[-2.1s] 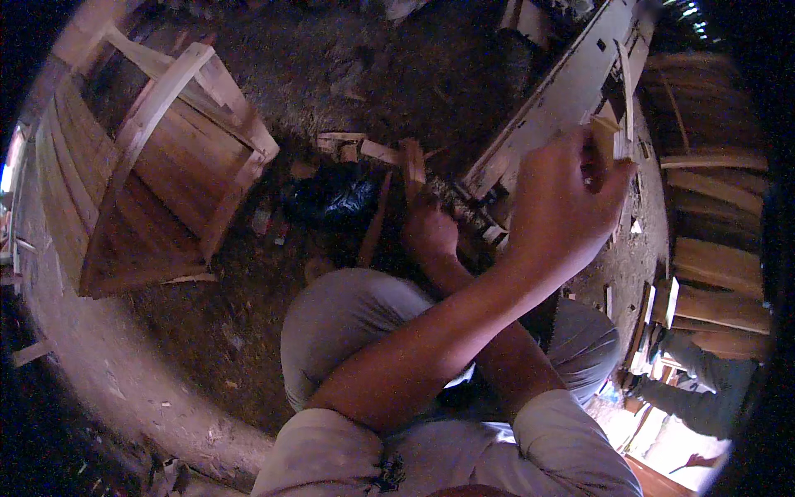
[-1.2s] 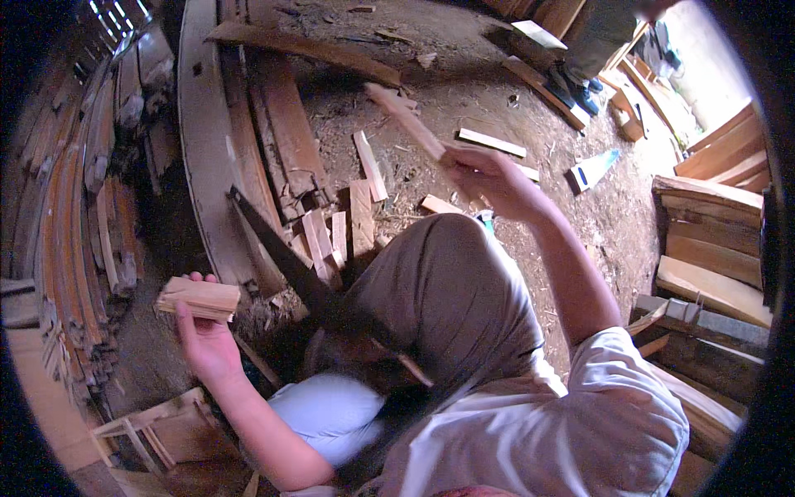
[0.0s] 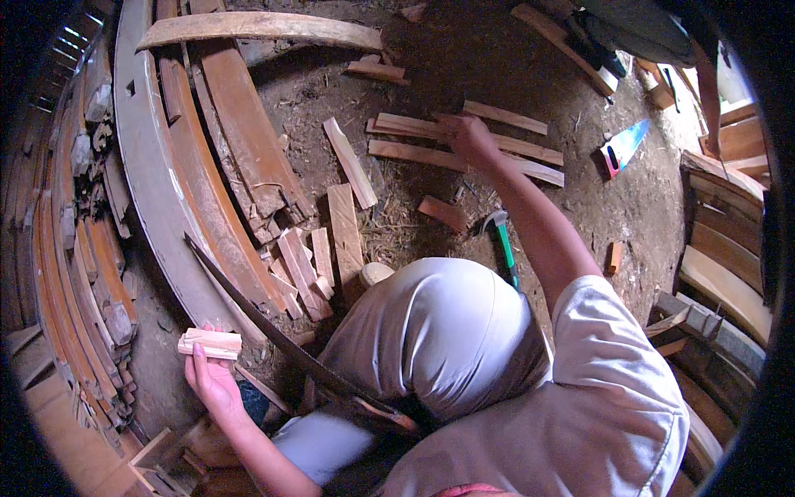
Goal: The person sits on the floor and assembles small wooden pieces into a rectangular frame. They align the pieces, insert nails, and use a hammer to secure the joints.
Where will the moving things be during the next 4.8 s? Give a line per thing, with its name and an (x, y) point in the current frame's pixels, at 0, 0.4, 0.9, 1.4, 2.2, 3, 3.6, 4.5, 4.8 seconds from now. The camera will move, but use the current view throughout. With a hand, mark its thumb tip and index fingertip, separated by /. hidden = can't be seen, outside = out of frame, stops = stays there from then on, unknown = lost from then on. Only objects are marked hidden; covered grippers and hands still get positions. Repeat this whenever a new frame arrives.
long pale wooden slat: (416, 125) (416, 110) (426, 105) stops
short wooden block: (211, 340) (209, 339) (205, 337) (189, 323) (512, 191) (512, 188) (498, 189) (488, 186) (488, 186)
short wooden block: hidden hidden hidden hidden (509, 192) (496, 193) (486, 192) (486, 187) (497, 197)
short pale wooden block: hidden hidden hidden hidden (514, 190) (500, 190) (490, 190) (492, 184) (501, 193)
left hand: (191, 347)/(192, 329) (190, 348)/(190, 328) (186, 343)/(189, 324) (166, 334)/(169, 306) (515, 178)/(509, 177) (501, 172)/(494, 176) (491, 173)/(483, 177) (460, 110)/(444, 109) (448, 147)/(445, 125)
right hand: (441, 138)/(436, 118) (442, 121)/(437, 100) (512, 198)/(508, 172) (541, 183)/(537, 164) (521, 208)/(508, 186) (517, 192)/(510, 176) (492, 192)/(497, 173) (493, 201)/(496, 178) (506, 214)/(507, 189)

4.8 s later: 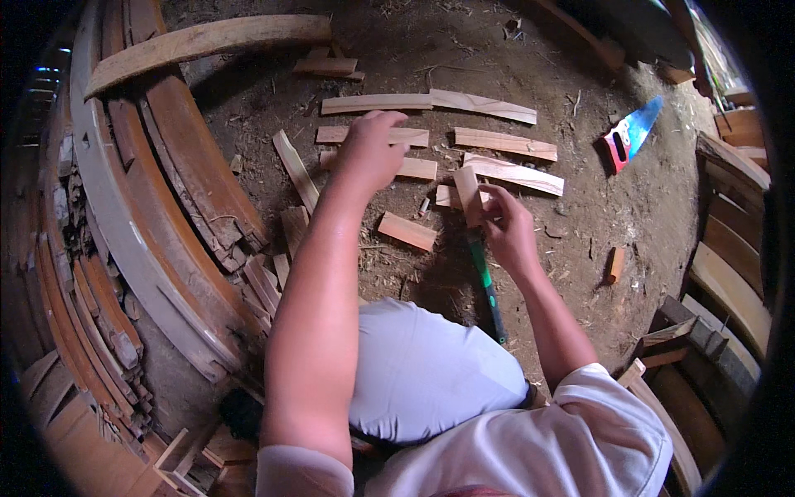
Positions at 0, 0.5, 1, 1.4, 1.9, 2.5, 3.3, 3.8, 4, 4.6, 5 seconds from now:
long wooden slat: (373, 135) (373, 135) (369, 135) (369, 132) (368, 134) (367, 144) (366, 146) (361, 148) (355, 145) (359, 143) (361, 143)
long wooden slat: (379, 164) (373, 163) (368, 155) (364, 153) (365, 153) (364, 162) (363, 163) (358, 165) (353, 163) (357, 162) (361, 161)
short wooden block: (467, 199) (464, 176) (468, 175) (469, 173) (452, 135) (439, 139) (438, 147) (438, 147) hidden hidden hidden
short pale wooden block: (471, 195) hidden hidden hidden (438, 131) (427, 134) (426, 132) (426, 132) (426, 132) hidden hidden
short wooden block: hidden hidden hidden hidden hidden hidden hidden (440, 138) (421, 135) (410, 125) (408, 126)
left hand: (402, 150)/(398, 122) (393, 168)/(404, 154) (391, 160)/(395, 143) (381, 158)/(390, 128) (381, 158)/(396, 128) (377, 162)/(389, 132) (371, 163)/(387, 130) (366, 169)/(382, 135) (363, 167)/(374, 130) (368, 168)/(376, 130) (372, 168)/(380, 130)
right hand: (480, 217)/(480, 188) (472, 203)/(483, 171) (477, 201)/(481, 174) (478, 194)/(482, 169) (450, 143)/(463, 122) (436, 149)/(449, 120) (471, 216)/(469, 184) (447, 171)/(452, 127) (422, 146)/(430, 114) (426, 172)/(424, 116) (422, 171)/(421, 115)

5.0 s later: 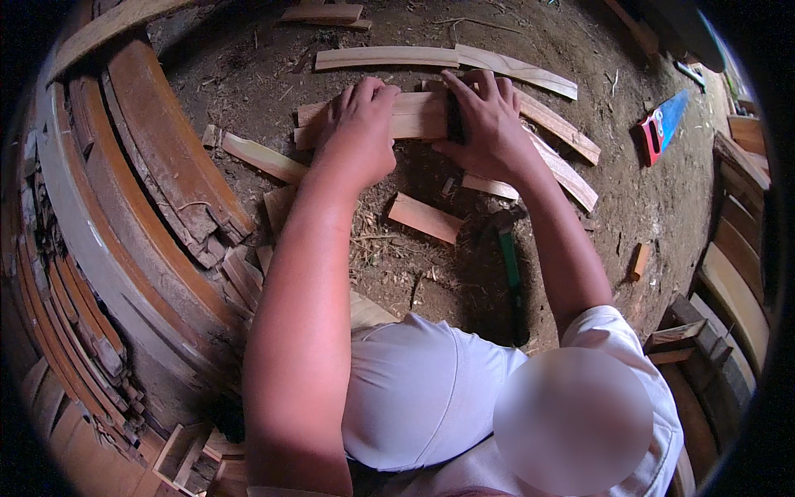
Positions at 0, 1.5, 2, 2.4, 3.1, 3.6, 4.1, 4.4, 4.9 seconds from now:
right hand: (441, 143)/(445, 76) (448, 150)/(445, 88) (446, 153)/(451, 90) (447, 146)/(438, 73) (457, 142)/(441, 67) stops

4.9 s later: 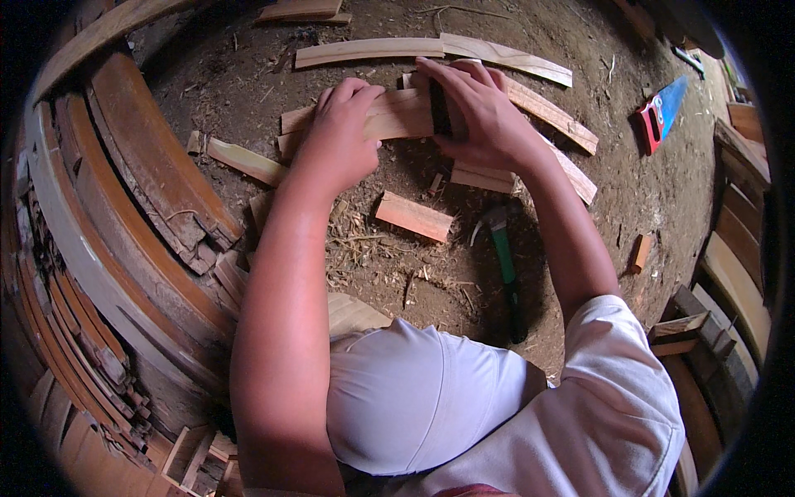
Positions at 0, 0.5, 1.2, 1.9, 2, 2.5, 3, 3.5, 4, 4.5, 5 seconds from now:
long pale wooden slat: (369, 48) (369, 48) (369, 48) (369, 48) (369, 48) (369, 48) (369, 48) (369, 48) (364, 57) (358, 85) (353, 86)
left hand: (372, 139)/(377, 89) (372, 140)/(377, 90) (372, 141)/(377, 92) (371, 143)/(377, 93) (372, 142)/(378, 93) (373, 142)/(379, 93) (372, 142)/(381, 91) (372, 140)/(381, 92) (374, 142)/(376, 103) (373, 142)/(378, 110) (370, 138)/(378, 113)
right hand: (447, 133)/(423, 58) (448, 135)/(424, 58) (447, 136)/(423, 62) (453, 107)/(429, 75) (453, 107)/(429, 75) (482, 90)/(472, 53) (466, 133)/(449, 71) (458, 86)/(445, 40) (432, 64)/(408, 48) (434, 87)/(407, 76) (427, 80)/(405, 64)

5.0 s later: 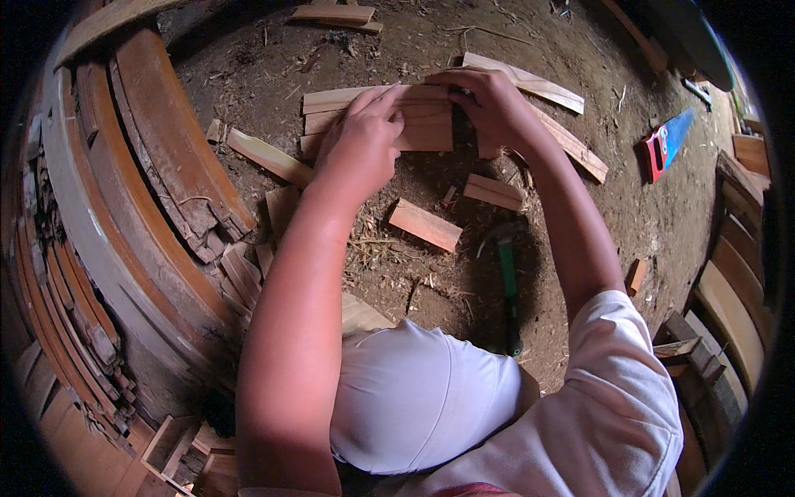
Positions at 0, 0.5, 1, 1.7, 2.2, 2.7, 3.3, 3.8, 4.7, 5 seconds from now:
short pale wooden block: hidden hidden hidden hidden (503, 110) (497, 104) (474, 103) stops
right hand: (448, 96)/(429, 78) (446, 94)/(431, 82) (446, 93)/(432, 82) (459, 94)/(446, 83) (487, 109)/(486, 83) (445, 149)/(448, 111) (457, 116)/(451, 99) (452, 117)/(450, 102) (457, 142)/(446, 107) (458, 142)/(444, 106)

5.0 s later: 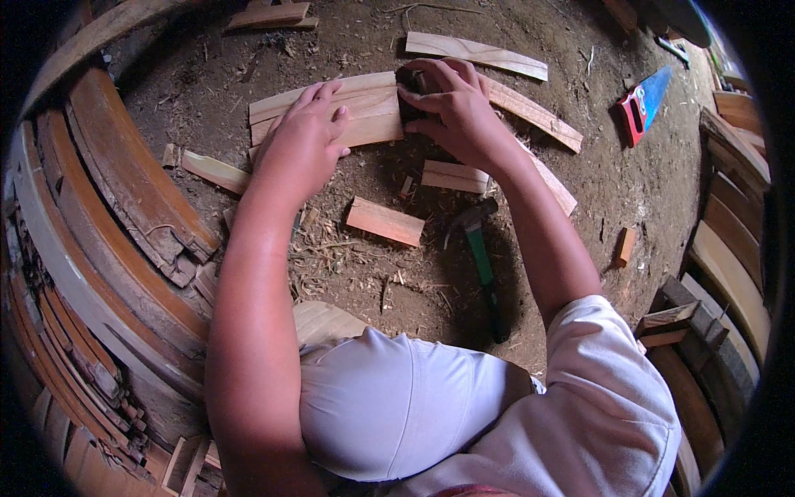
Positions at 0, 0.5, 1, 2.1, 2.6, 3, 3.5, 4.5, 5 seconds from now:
short pale wooden block: (420, 87) (421, 86) hidden (443, 69) (410, 88) (427, 94) (476, 81) (106, 163) (144, 181)
left hand: (341, 147)/(344, 113) (341, 146)/(343, 115) (344, 139)/(344, 117) (339, 137)/(344, 115) (346, 127)/(340, 100) (344, 132)/(347, 98) (344, 143)/(347, 116) (380, 88)/(370, 65) (371, 91)/(363, 74)
right hand: (415, 127)/(395, 91) (414, 125)/(396, 92) (425, 116)/(410, 78) (436, 108)/(461, 19) (408, 146)/(441, 13) (434, 146)/(428, 48) (483, 88)/(473, 52) (111, 153)/(112, 144) (150, 177)/(155, 164)

